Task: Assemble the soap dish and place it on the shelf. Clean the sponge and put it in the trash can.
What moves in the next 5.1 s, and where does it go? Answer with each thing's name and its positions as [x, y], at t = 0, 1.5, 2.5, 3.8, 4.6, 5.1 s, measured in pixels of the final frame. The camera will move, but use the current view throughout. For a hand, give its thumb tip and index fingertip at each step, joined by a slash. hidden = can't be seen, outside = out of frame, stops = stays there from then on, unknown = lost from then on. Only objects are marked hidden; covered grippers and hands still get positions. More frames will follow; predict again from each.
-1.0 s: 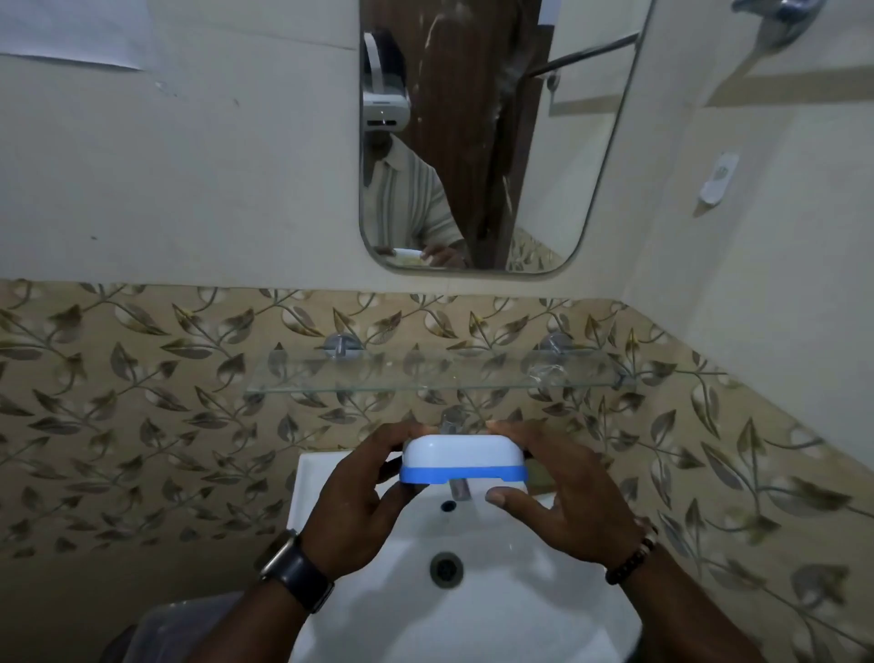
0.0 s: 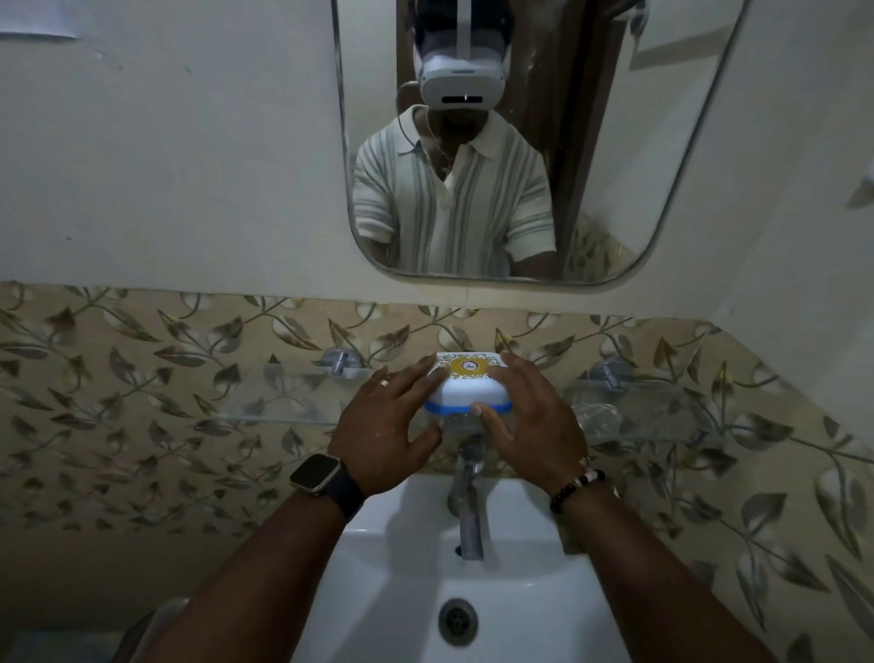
olive-green sponge cloth: hidden [596, 536] [592, 511] [160, 465] outside outside
left hand: [442, 421]/[439, 366] [587, 578]/[589, 514] [570, 536]/[592, 523] [61, 517]/[71, 462] outside outside
right hand: [476, 406]/[492, 368] [575, 562]/[619, 487] [601, 581]/[591, 538] [215, 470]/[212, 417] [147, 638]/[150, 643] [168, 621]/[185, 598]

